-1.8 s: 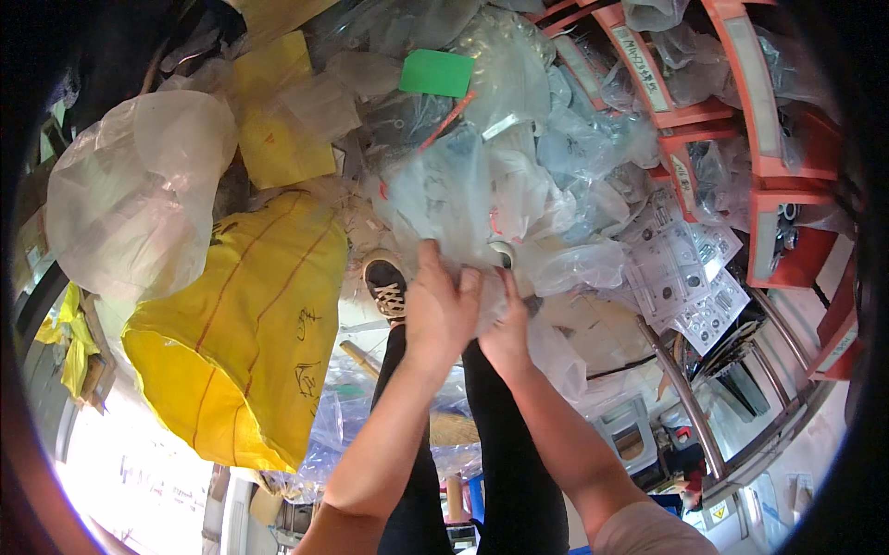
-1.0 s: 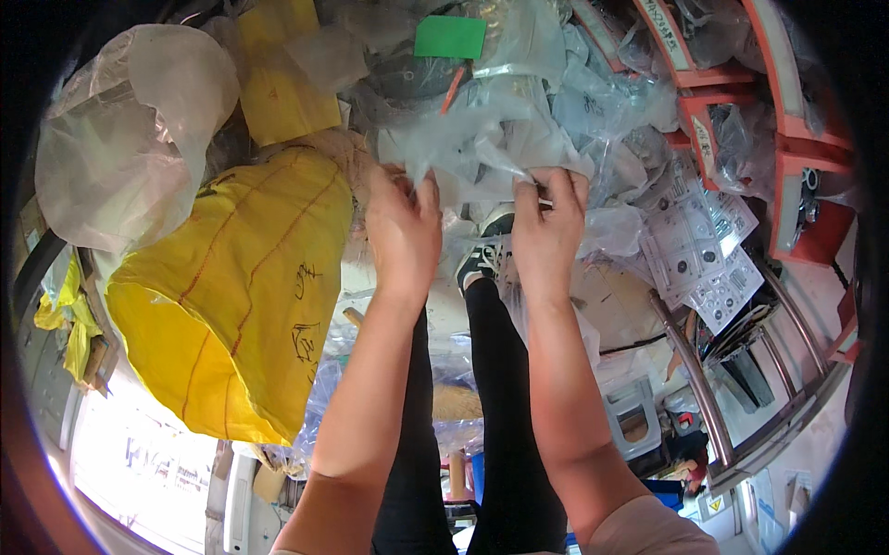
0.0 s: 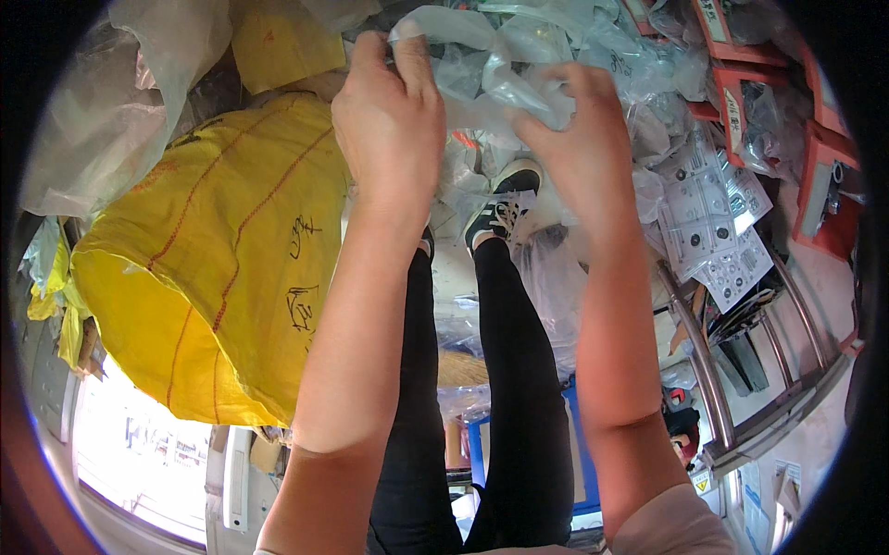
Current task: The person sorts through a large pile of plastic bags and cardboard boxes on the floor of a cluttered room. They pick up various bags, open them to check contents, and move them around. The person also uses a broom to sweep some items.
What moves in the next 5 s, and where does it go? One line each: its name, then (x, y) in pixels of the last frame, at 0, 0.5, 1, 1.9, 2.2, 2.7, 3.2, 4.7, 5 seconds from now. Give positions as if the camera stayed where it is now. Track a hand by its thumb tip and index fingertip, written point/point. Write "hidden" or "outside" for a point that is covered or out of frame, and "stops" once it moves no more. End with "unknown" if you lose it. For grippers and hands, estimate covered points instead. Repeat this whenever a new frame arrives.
translucent plastic bag of small parts: (479, 97) (513, 72) (481, 117) (504, 123) (499, 113) (495, 114) (501, 120) (363, 229) (380, 204)
left hand: (413, 36)/(400, 64) (444, 54)/(414, 86) (423, 45)/(396, 71) (464, 73)/(441, 108) (477, 76)/(455, 119) (467, 82)/(438, 117) (454, 86)/(417, 111) (324, 305)/(328, 321) (384, 237)/(381, 249)
right hand: (547, 99)/(563, 98) (472, 120)/(460, 105) (469, 84)/(466, 79) (547, 180)/(538, 170) (549, 164)/(544, 158) (546, 148)/(544, 140) (546, 158)/(554, 147) (412, 244)/(418, 223) outside

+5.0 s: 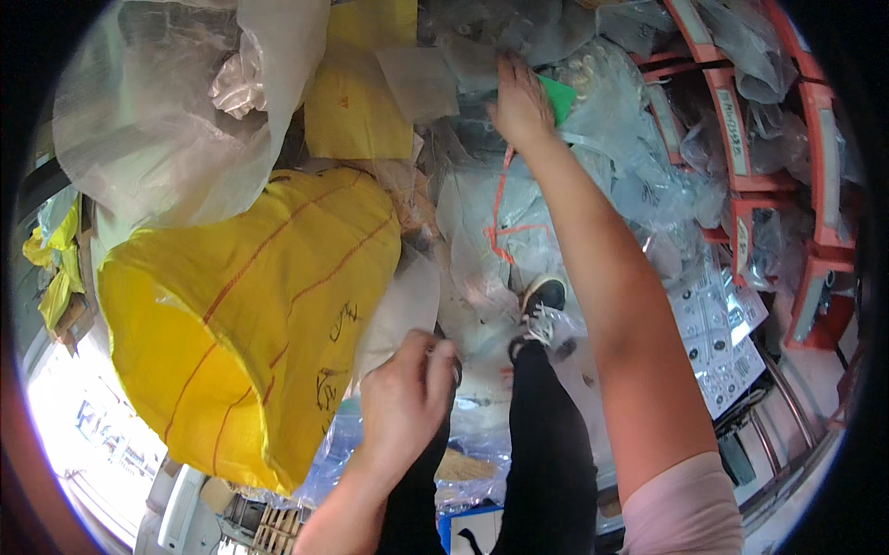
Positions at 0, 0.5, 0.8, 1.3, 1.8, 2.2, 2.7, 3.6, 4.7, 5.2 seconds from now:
white plastic bag of black washers: (475, 118) (499, 129) (502, 123) (508, 112) (514, 147) (513, 153) (506, 150) (518, 227) (500, 221) (506, 261)
left hand: (438, 344)/(429, 353) (480, 143)/(462, 142) (494, 150)/(481, 123) (491, 156)/(497, 139) (526, 214)/(515, 209) (538, 229)/(529, 224) (527, 229)/(525, 222) (451, 255)/(455, 213) (459, 284)/(467, 241) (453, 311)/(462, 258)
right hand: (492, 103)/(500, 60) (543, 155)/(543, 137) (523, 151)/(534, 121) (556, 99)/(555, 91) (573, 108)/(572, 99) (569, 108)/(571, 96) (574, 168)/(563, 142) (607, 270)/(594, 266) (482, 204)/(476, 187) (515, 292)/(511, 283)

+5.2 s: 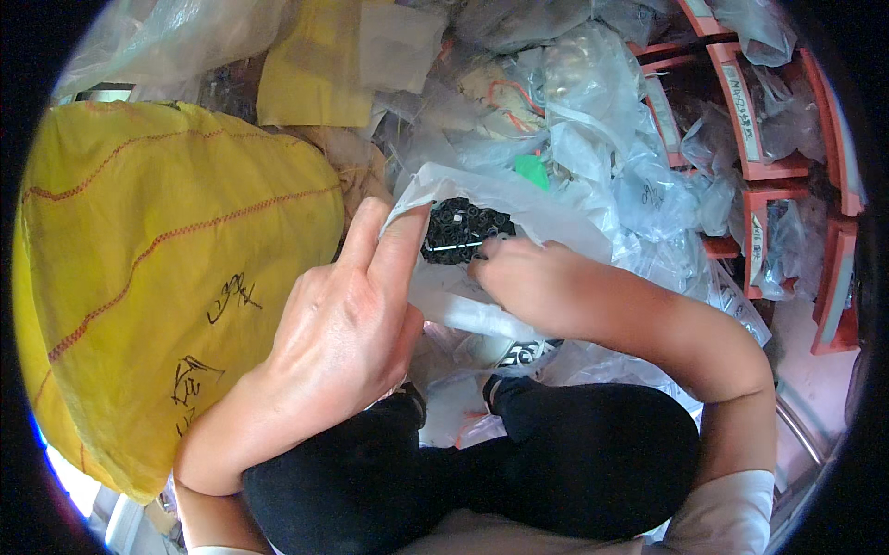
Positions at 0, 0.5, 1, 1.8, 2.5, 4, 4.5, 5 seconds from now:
white plastic bag of black washers: (479, 243) (451, 216) (462, 225) (457, 215) (470, 241) (532, 313) (652, 299) (656, 310)
left hand: (394, 305)/(410, 211) (361, 271)/(377, 147) (370, 297)/(393, 174) (385, 295)/(397, 218) (385, 322)/(398, 220) (331, 468)/(337, 305) (592, 349)/(674, 224) (666, 301)/(730, 209)
right hand: (489, 296)/(484, 287) (515, 301)/(516, 300) (536, 310)/(533, 304) (424, 197)/(421, 189) (526, 295)/(529, 291) (782, 307)/(779, 308) (809, 327)/(803, 337) (777, 337)/(781, 342)

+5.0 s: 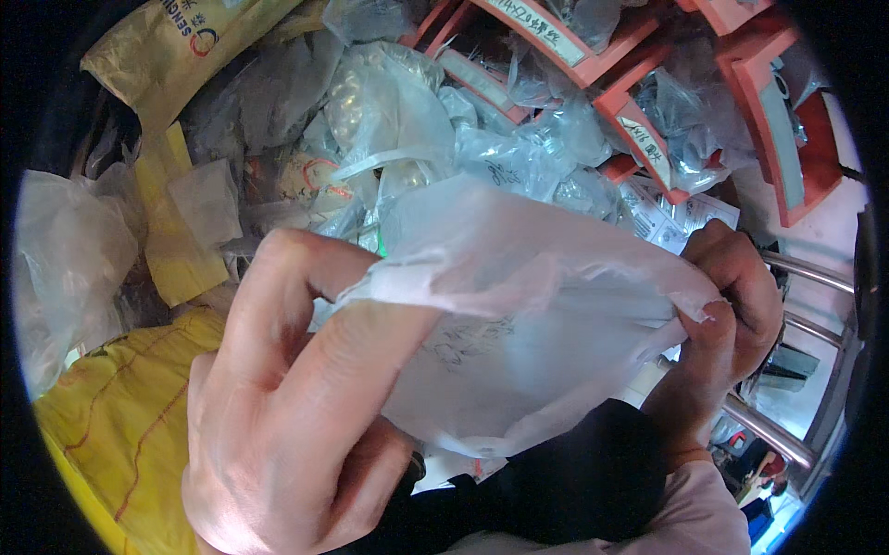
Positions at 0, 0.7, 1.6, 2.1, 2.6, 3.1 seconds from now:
white plastic bag of black washers: (514, 319) (461, 285) (439, 427) (428, 437) stops
green tag with orange string: (331, 248) (331, 248) (331, 248) (331, 248) (380, 277) (387, 280)
clear plastic bag with orange string: hidden hidden (419, 284) (422, 258) (467, 218) (459, 209)
left hand: (323, 420)/(357, 282) (363, 366)/(397, 236) (449, 542)/(469, 518) (391, 376)/(397, 353) (381, 197)/(353, 183) (363, 162)/(351, 167)
right hand: (674, 298)/(692, 294) (569, 253)/(596, 254) (512, 480)/(514, 458) (414, 206)/(426, 185) (489, 155)/(485, 150) (459, 177)/(455, 172)

